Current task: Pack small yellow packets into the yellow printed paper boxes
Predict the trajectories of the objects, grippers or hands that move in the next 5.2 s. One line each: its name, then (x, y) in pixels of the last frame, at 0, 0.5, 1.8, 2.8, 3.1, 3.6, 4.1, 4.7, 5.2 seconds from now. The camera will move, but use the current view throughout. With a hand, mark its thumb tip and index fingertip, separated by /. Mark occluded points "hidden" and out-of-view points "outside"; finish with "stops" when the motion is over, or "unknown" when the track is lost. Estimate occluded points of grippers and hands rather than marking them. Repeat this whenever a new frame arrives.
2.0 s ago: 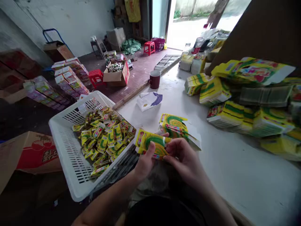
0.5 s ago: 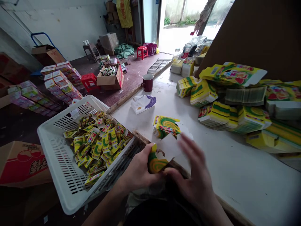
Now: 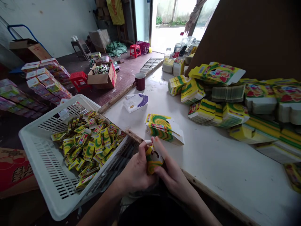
yellow printed paper box: (153, 159) (148, 156) hidden hidden hidden hidden hidden hidden hidden
yellow printed paper box: (160, 122) (160, 122) (158, 124) (136, 150) (135, 149) (145, 161) (158, 165) (149, 154) (147, 151)
left hand: (155, 173)/(154, 145) (150, 165)/(146, 141) (156, 157)/(155, 144) (136, 148)/(146, 142) (135, 144)/(142, 144) (130, 157)/(142, 132) (160, 172)/(159, 150) (146, 161)/(147, 145) (147, 157)/(141, 140)
right hand: (154, 164)/(151, 142) (156, 161)/(148, 153) (167, 135)/(168, 137) (145, 161)/(149, 156) (139, 168)/(143, 154) (161, 160)/(151, 158) (157, 155)/(154, 141) (156, 159)/(153, 142) (155, 157)/(159, 136)

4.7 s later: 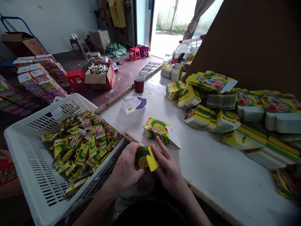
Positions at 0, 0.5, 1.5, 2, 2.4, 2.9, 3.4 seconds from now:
yellow printed paper box: (158, 126) (158, 126) (145, 164) (136, 157) (134, 153) (146, 159) (153, 162)
left hand: (142, 165)/(144, 149) (143, 161)/(139, 143) (148, 162)/(154, 149) (141, 154)/(144, 142) (133, 148)/(141, 145) (140, 170)/(144, 139) (152, 169)/(151, 150)
right hand: (153, 163)/(150, 145) (152, 162)/(157, 139) (153, 159)/(157, 164) (147, 163)/(151, 160) (137, 175)/(144, 162) (157, 165)/(147, 164) (157, 155)/(159, 138)

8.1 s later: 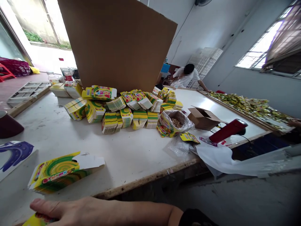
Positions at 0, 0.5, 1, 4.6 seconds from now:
yellow printed paper box: (59, 169) (59, 169) (64, 165) outside

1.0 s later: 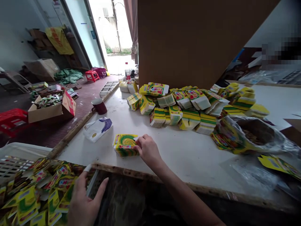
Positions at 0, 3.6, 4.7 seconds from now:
yellow printed paper box: (127, 141) (67, 184) hidden
yellow printed paper box: hidden (132, 145) (126, 138)
left hand: (103, 177)/(87, 167) (95, 175)/(66, 169) (125, 179)/(124, 169)
right hand: (135, 146)/(135, 145) (141, 153)/(145, 144) (137, 138)/(135, 136)

